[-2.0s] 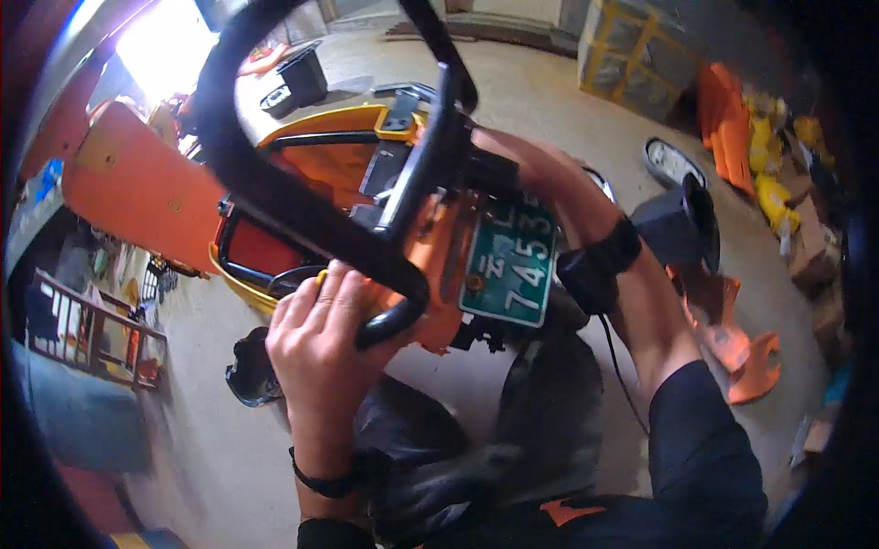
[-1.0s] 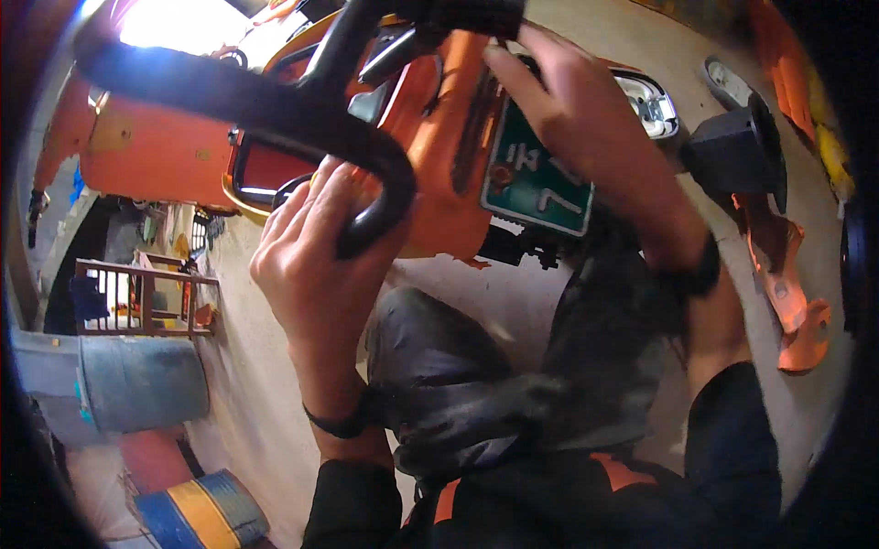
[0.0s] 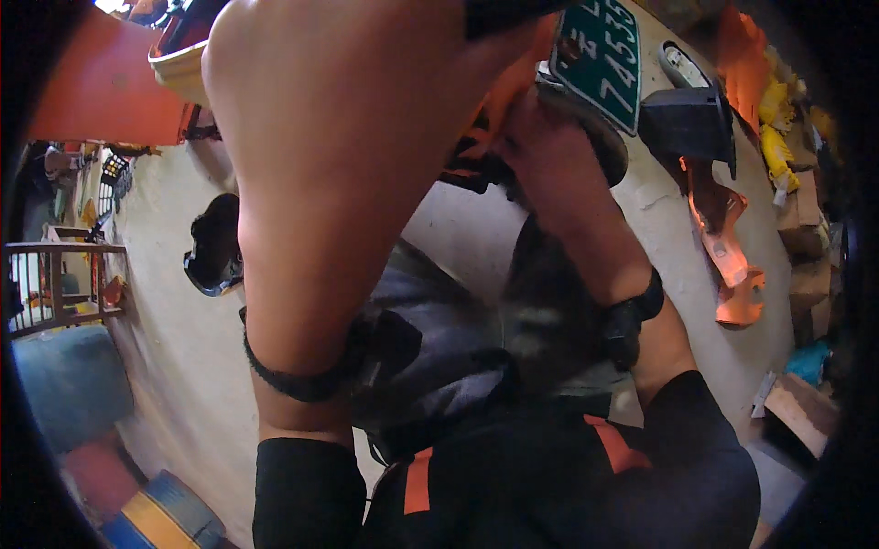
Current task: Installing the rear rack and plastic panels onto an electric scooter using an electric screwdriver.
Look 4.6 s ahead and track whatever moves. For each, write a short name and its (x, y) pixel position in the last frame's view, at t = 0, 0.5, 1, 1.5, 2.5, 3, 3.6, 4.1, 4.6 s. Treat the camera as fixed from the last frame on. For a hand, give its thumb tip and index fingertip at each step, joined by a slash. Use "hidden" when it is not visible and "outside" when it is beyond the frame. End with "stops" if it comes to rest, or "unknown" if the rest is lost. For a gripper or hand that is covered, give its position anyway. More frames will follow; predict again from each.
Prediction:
orange tail panel with green license plate: (529, 69) (590, 57) (618, 85) (622, 101) outside outside (562, 91) (558, 95) (554, 55)
left hand: (492, 21)/outside (504, 37)/outside (516, 70)/(454, 3) (533, 157)/(471, 98) (537, 39)/outside (532, 59)/(431, 11) (536, 39)/(430, 14) (517, 41)/(428, 4) (487, 45)/outside
right hand: (504, 105)/(488, 100) (557, 76)/(495, 73) (551, 63)/(479, 65) (572, 60)/(488, 66) (502, 152)/(631, 10) (445, 99)/(635, 5) (542, 102)/(607, 33) (562, 84)/(625, 36) (553, 120)/(584, 31)

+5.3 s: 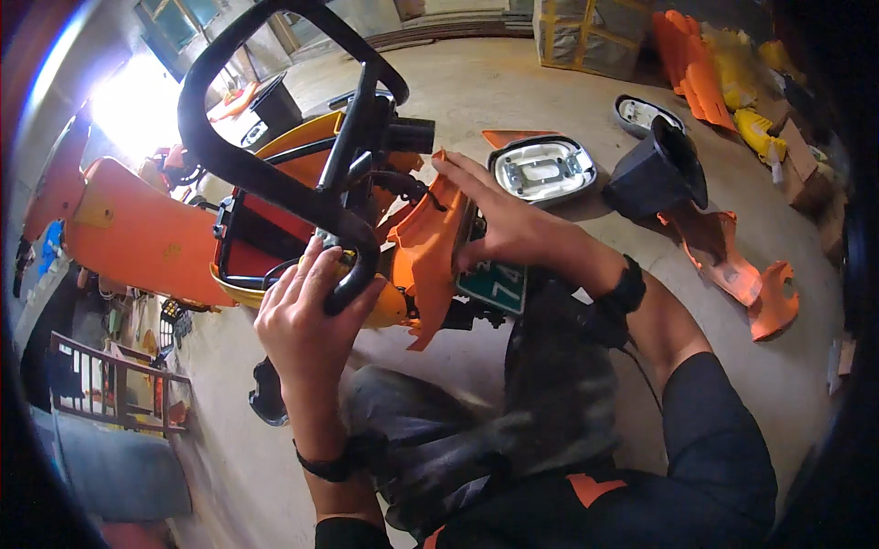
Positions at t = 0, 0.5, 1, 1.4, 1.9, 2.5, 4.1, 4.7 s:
orange tail panel with green license plate: (437, 254) (436, 261) (435, 260) (447, 275) (435, 279) (446, 265) (412, 246) (406, 236)
left hand: (374, 282)/(333, 256) (391, 294)/(334, 251) (383, 281)/(337, 237) (394, 284)/(340, 241) (400, 285)/(346, 241) (395, 279)/(341, 272) (375, 278)/(342, 244) (370, 291)/(333, 257)
right hand: (463, 264)/(437, 161) (469, 251)/(429, 195) (461, 212)/(442, 169) (439, 226)/(447, 190) (393, 204)/(406, 204) (421, 165)/(418, 146) (396, 178)/(388, 180) (427, 191)/(439, 158)

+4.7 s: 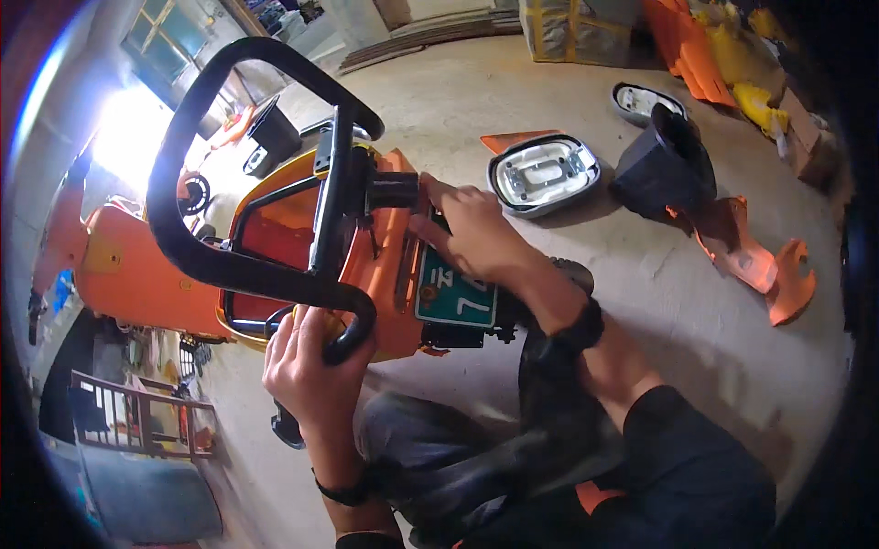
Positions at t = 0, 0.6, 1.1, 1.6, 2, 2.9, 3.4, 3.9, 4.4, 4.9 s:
orange tail panel with green license plate: (401, 268) (461, 223) (451, 231) (429, 241) (469, 220) (379, 248) (372, 265) (368, 262) (374, 284) (375, 254)
left hand: (367, 330)/(326, 301) (397, 320)/(340, 282) (400, 317)/(346, 279) (400, 323)/(345, 281) (398, 315)/(345, 274) (356, 378)/(293, 353) (318, 389)/(262, 375) (304, 394)/(274, 383) (308, 412)/(273, 414) (326, 390)/(257, 426)
right hand: (417, 220)/(428, 182) (437, 175)/(438, 169) (419, 148)/(425, 181) (381, 150)/(391, 182) (428, 158)/(441, 164) (379, 199)/(369, 186) (372, 188)/(345, 185) (372, 193)/(368, 184) (379, 212)/(360, 210) (403, 230)/(345, 188)

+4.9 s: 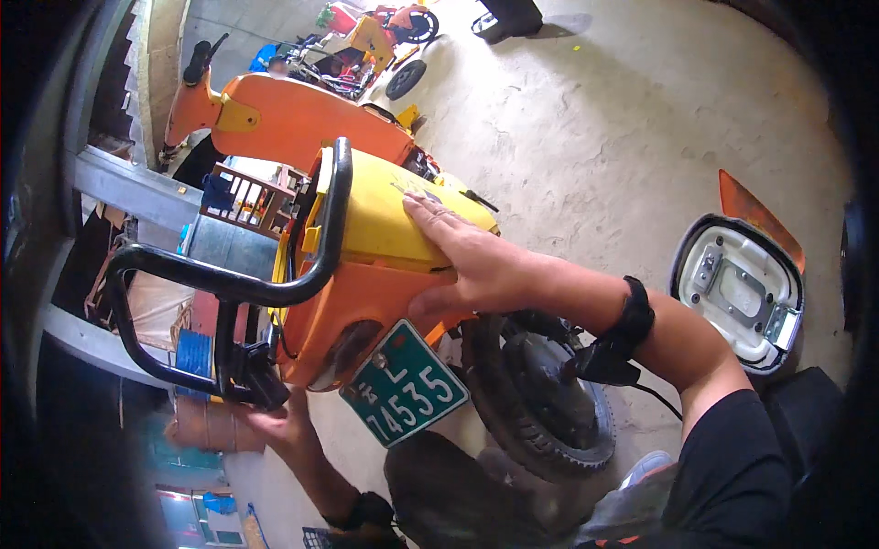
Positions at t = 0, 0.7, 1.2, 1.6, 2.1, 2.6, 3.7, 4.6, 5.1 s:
orange tail panel with green license plate: (350, 329) (341, 331) (344, 333) (340, 327) (339, 330) (342, 323) (332, 331) stops
left hand: (276, 378)/(230, 369) (268, 360)/(256, 350) (284, 351)/(256, 348) (275, 353)/(259, 358) (267, 354)/(263, 353) (270, 351)/(256, 342) (250, 367)/(227, 367) (252, 369)/(233, 362) (255, 358)/(239, 359)
right hand: (413, 313)/(414, 198) (405, 320)/(383, 263) (410, 321)/(388, 277) (406, 316)/(385, 278) (377, 279)/(385, 256) (398, 304)/(382, 268) (386, 310)/(393, 206) (377, 315)/(392, 207) (377, 318)/(386, 260)

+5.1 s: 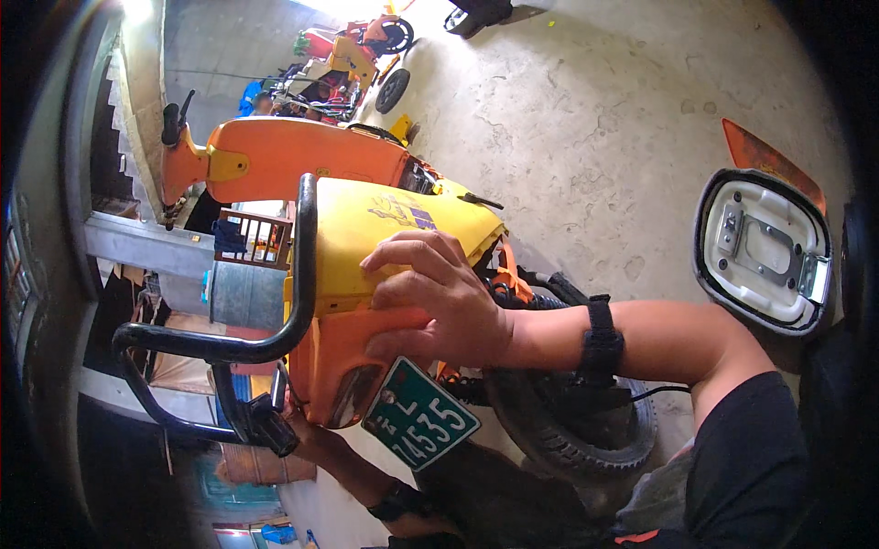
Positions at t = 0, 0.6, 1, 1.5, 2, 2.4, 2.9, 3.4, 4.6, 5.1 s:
orange tail panel with green license plate: (343, 371) (348, 363) (343, 362) (348, 357) (346, 354) (344, 355) (350, 361) (352, 358) (358, 348) (359, 350)
left hand: (278, 400)/(266, 402) (283, 390)/(274, 393) (283, 390)/(280, 388) (289, 395)/(290, 388) (283, 393)/(290, 384) (285, 393)/(289, 386) (309, 389)/(278, 388) (307, 385)/(281, 388) (308, 376)/(271, 385) (305, 381)/(264, 382)
right hand: (377, 355)/(374, 295) (379, 336)/(388, 302) (369, 335)/(361, 305) (372, 319)/(372, 295) (371, 314)/(370, 299) (362, 315)/(365, 302) (358, 308)/(367, 231) (354, 319)/(369, 225) (424, 312)/(406, 231) (442, 301)/(413, 232)

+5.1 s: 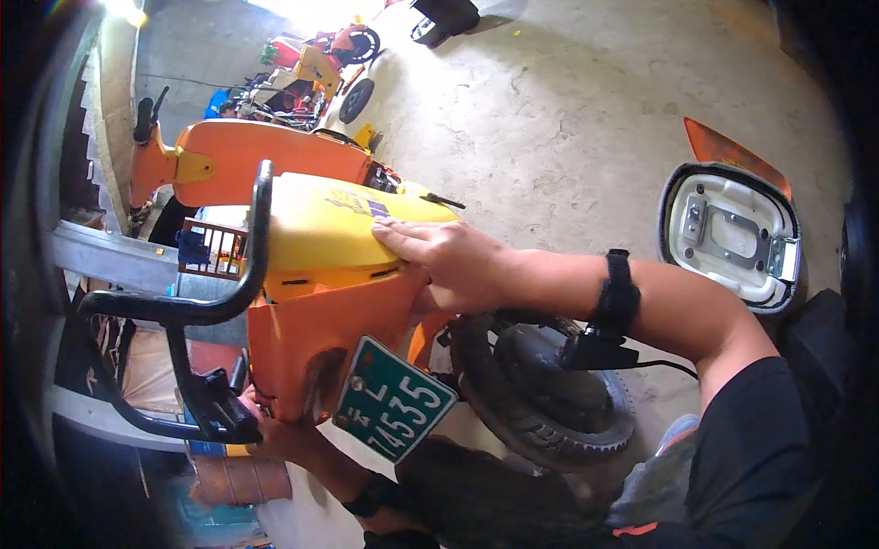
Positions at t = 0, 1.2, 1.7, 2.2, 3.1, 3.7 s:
left hand: (273, 387)/(231, 389) (250, 391)/(231, 391) (243, 397)/(235, 402) (241, 394)/(234, 392) (297, 422)/(252, 401) (316, 416)/(259, 387)
right hand: (410, 295)/(380, 225) (384, 127)/(386, 162) (390, 227)/(398, 225) (398, 223)/(403, 226) (422, 335)/(361, 215) (416, 319)/(377, 218)

